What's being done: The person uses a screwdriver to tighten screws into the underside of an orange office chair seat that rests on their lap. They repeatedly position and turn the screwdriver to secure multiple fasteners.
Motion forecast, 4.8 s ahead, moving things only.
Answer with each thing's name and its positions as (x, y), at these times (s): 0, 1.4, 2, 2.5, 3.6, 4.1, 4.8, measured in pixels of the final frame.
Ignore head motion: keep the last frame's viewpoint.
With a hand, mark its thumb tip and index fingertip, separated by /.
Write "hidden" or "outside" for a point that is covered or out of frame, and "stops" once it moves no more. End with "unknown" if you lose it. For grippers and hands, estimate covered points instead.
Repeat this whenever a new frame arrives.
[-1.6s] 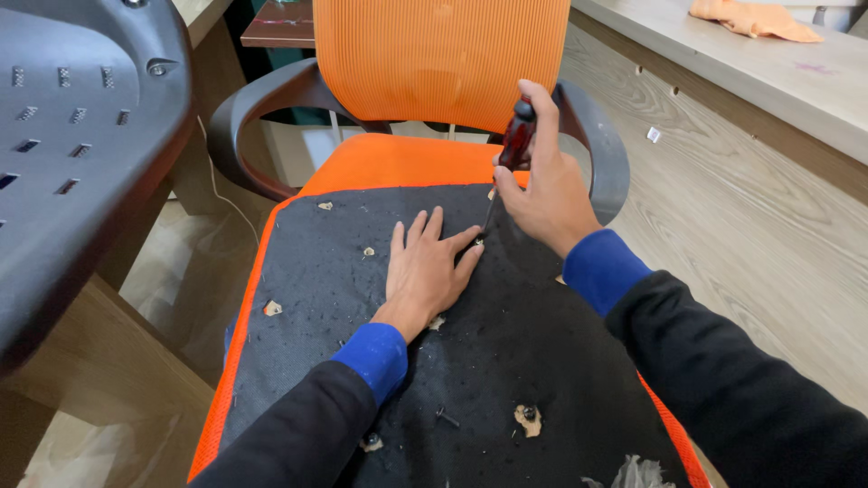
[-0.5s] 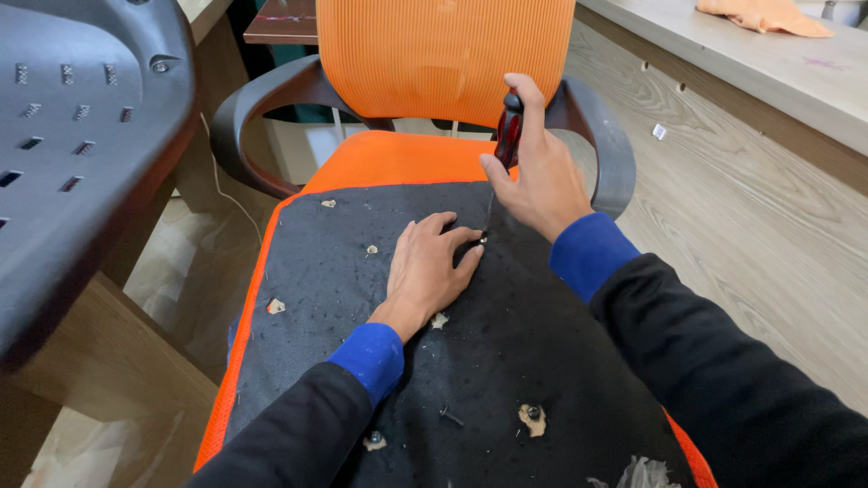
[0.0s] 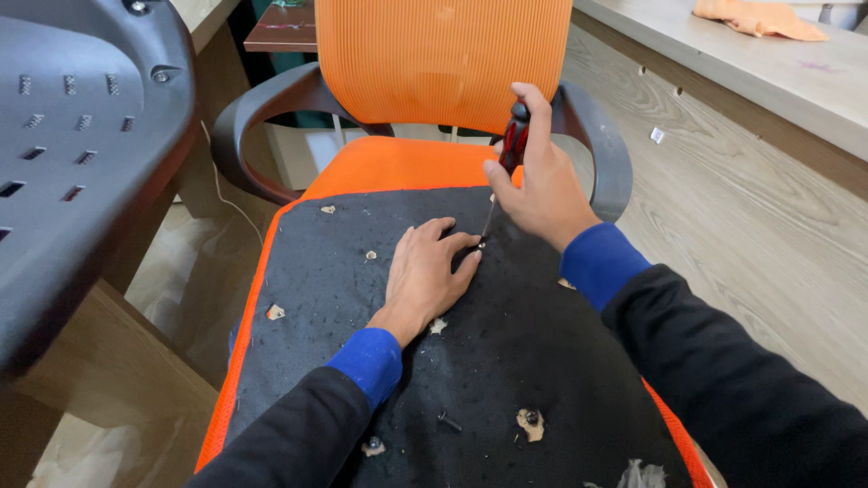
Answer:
red and black screwdriver: (509, 161) (515, 159) (514, 164) (515, 162) (499, 166) (507, 151) (527, 142)
right hand: (487, 168)/(516, 83) (503, 165)/(535, 88) (507, 176)/(539, 90) (503, 170)/(538, 90) (486, 172)/(510, 87) (505, 115)/(523, 73) (531, 126)/(516, 122)

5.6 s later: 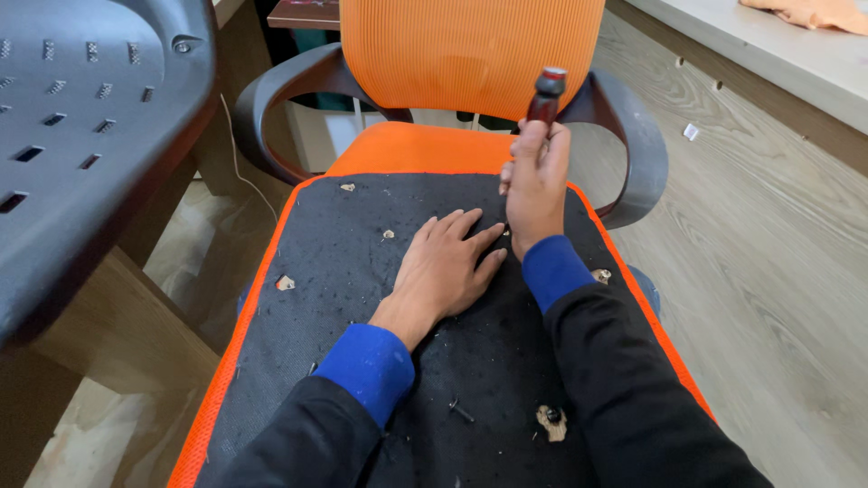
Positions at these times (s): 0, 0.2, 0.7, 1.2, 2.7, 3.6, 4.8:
red and black screwdriver: (534, 138) (533, 141) (534, 145) (548, 142) (531, 141) (531, 142) (560, 201)
left hand: (500, 256)/(497, 226) (501, 258)/(499, 227) (502, 259)/(500, 228) (501, 259)/(499, 228) (500, 259)/(496, 227) (501, 258)/(498, 228) (490, 294)/(481, 246)
right hand: (538, 124)/(524, 125) (533, 132)/(519, 132) (529, 138)/(524, 137) (541, 136)/(527, 137) (535, 132)/(514, 129) (542, 134)/(515, 131) (585, 170)/(556, 178)

